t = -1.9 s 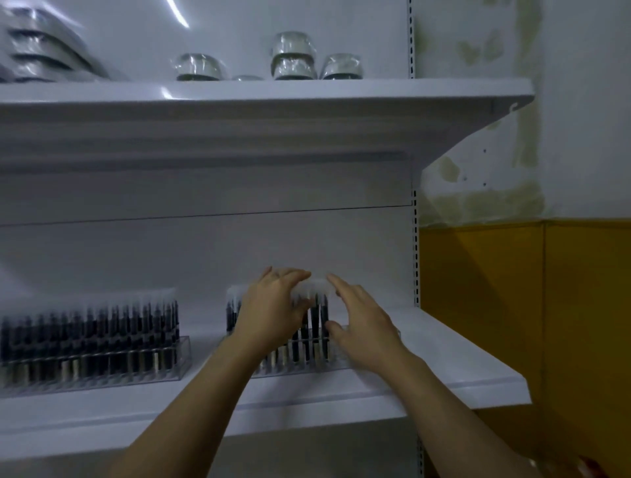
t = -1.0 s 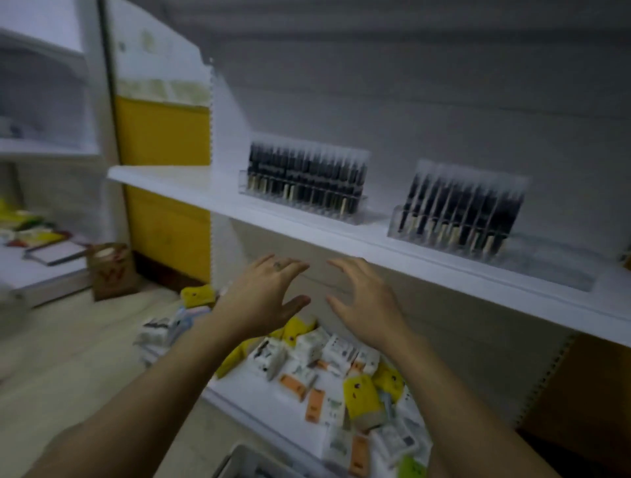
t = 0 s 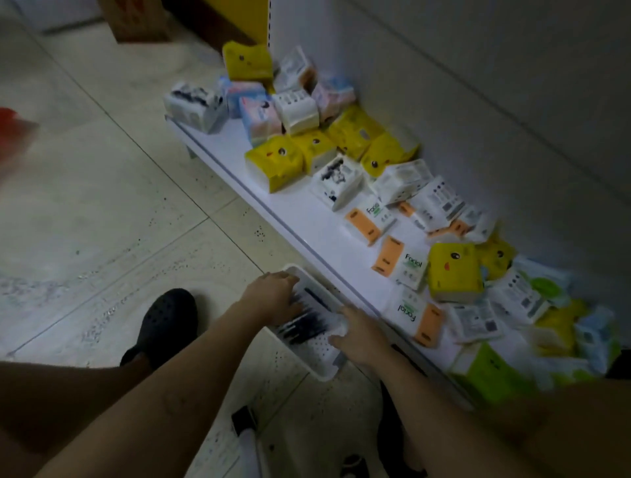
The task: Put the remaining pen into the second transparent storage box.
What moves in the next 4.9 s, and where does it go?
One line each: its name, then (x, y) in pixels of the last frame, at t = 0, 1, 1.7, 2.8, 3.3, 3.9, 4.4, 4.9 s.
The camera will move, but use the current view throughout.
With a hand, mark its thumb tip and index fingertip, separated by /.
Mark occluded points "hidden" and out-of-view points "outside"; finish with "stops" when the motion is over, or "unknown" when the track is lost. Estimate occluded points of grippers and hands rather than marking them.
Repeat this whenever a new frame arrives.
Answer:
black pen with clear cap: hidden hidden hidden (323, 338) (405, 335) outside hidden hidden
black pen with clear cap: hidden hidden hidden (358, 348) (399, 335) outside hidden hidden
left hand: (306, 304)/(297, 277) (298, 348)/(300, 338) (316, 341)/(312, 337) (329, 335)/(344, 293) (430, 311)/(447, 273) unknown
right hand: (326, 333)/(335, 305) (303, 341)/(314, 325) (318, 335)/(314, 328) (360, 350)/(386, 325) (420, 322)/(439, 303) unknown

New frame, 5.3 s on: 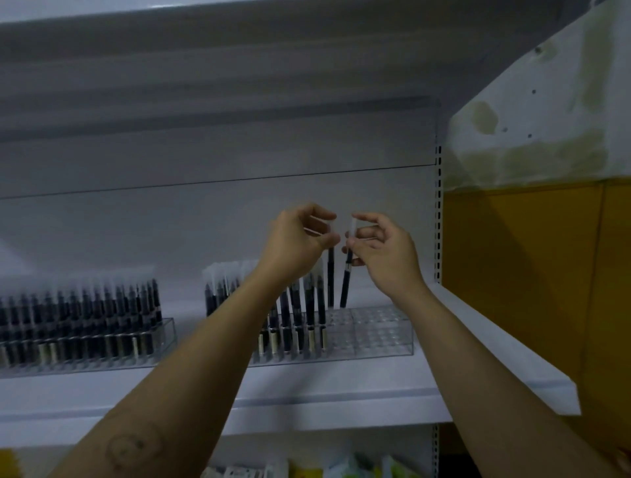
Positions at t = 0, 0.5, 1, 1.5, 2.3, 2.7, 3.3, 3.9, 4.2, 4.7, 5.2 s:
black pen with clear cap: (330, 265) (335, 286) (332, 292) (333, 297) hidden hidden hidden hidden hidden hidden hidden
black pen with clear cap: (348, 263) (345, 289) (344, 297) (346, 301) (344, 295) stops
left hand: (340, 234)/(336, 218) (347, 251)/(341, 245) (338, 252)/(331, 246) (339, 255)/(335, 255) (245, 377)/(239, 303) outside/(93, 460) outside outside outside outside outside
right hand: (349, 238)/(351, 216) (344, 266)/(344, 241) (341, 271)/(336, 244) (347, 287)/(344, 244) (258, 347)/(263, 285) outside/(135, 442) outside outside outside outside outside

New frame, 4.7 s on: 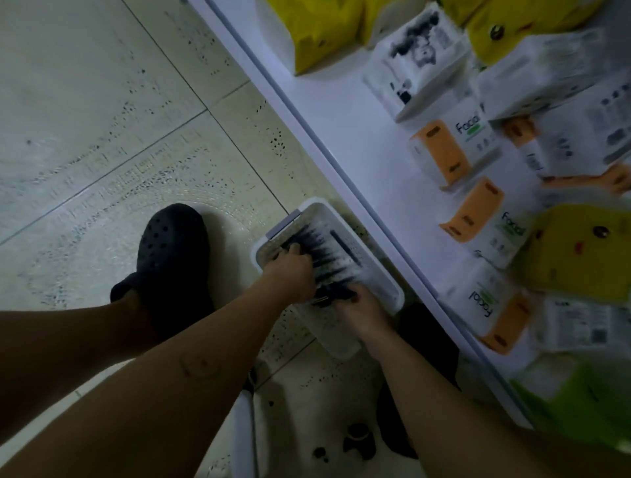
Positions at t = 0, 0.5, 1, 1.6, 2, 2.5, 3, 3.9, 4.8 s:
black pen with clear cap: hidden hidden hidden (323, 286) (342, 298) (625, 378) hidden hidden hidden
black pen with clear cap: hidden hidden hidden (348, 301) (383, 315) outside hidden hidden hidden
left hand: (316, 279)/(305, 262) (328, 281)/(320, 266) (324, 273)/(323, 272) (337, 288)/(340, 246) (366, 278)/(385, 260) unknown
right hand: (334, 296)/(328, 296) (327, 291)/(324, 278) (339, 282)/(339, 275) (350, 291)/(369, 262) (392, 294)/(413, 261) unknown

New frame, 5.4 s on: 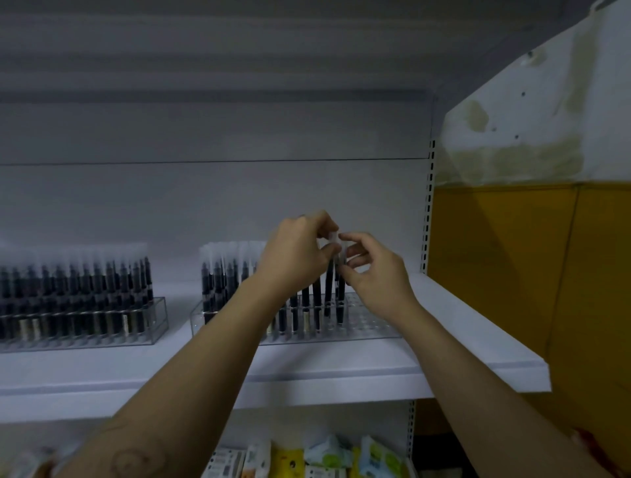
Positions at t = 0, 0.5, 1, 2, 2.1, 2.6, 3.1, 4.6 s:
left hand: (338, 241)/(335, 228) (334, 235)/(328, 233) (325, 247)/(324, 221) outside/(97, 439) outside outside outside outside
right hand: (338, 263)/(339, 235) (339, 268)/(333, 236) (341, 267)/(346, 221) outside/(134, 432) outside outside outside outside

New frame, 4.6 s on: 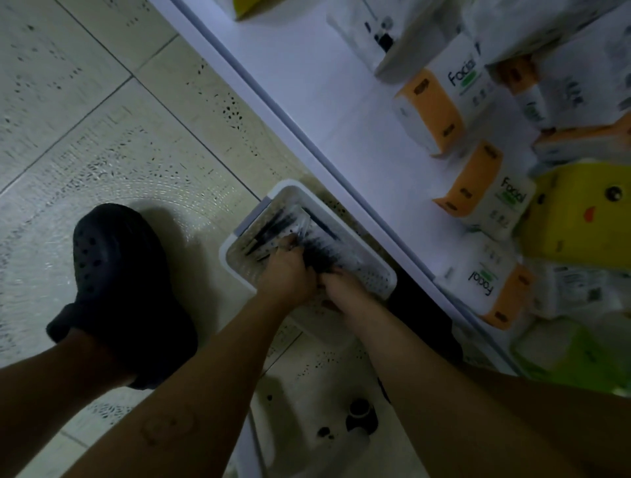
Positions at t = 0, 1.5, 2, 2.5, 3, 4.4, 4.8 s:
black pen with clear cap: hidden (302, 283) (366, 368) hidden hidden hidden hidden
black pen with clear cap: hidden (350, 278) (469, 343) hidden hidden hidden hidden
left hand: (312, 263)/(308, 246) (311, 290)/(321, 241) (523, 462)/(615, 385) unknown
right hand: (314, 276)/(311, 269) (341, 285)/(338, 275) (477, 394)/(459, 354) unknown

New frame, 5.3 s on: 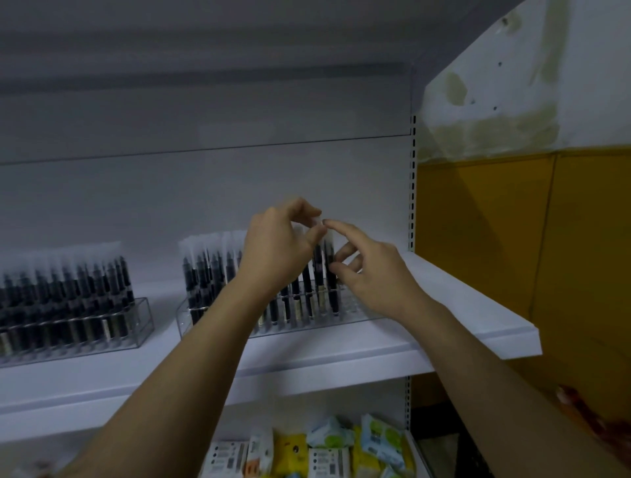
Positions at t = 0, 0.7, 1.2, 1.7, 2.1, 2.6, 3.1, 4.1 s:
left hand: (326, 222)/(320, 212) (313, 228)/(309, 208) (235, 315)/(229, 275) outside outside outside outside outside
right hand: (331, 260)/(323, 217) (336, 257)/(339, 207) (250, 307)/(259, 238) outside outside outside outside outside

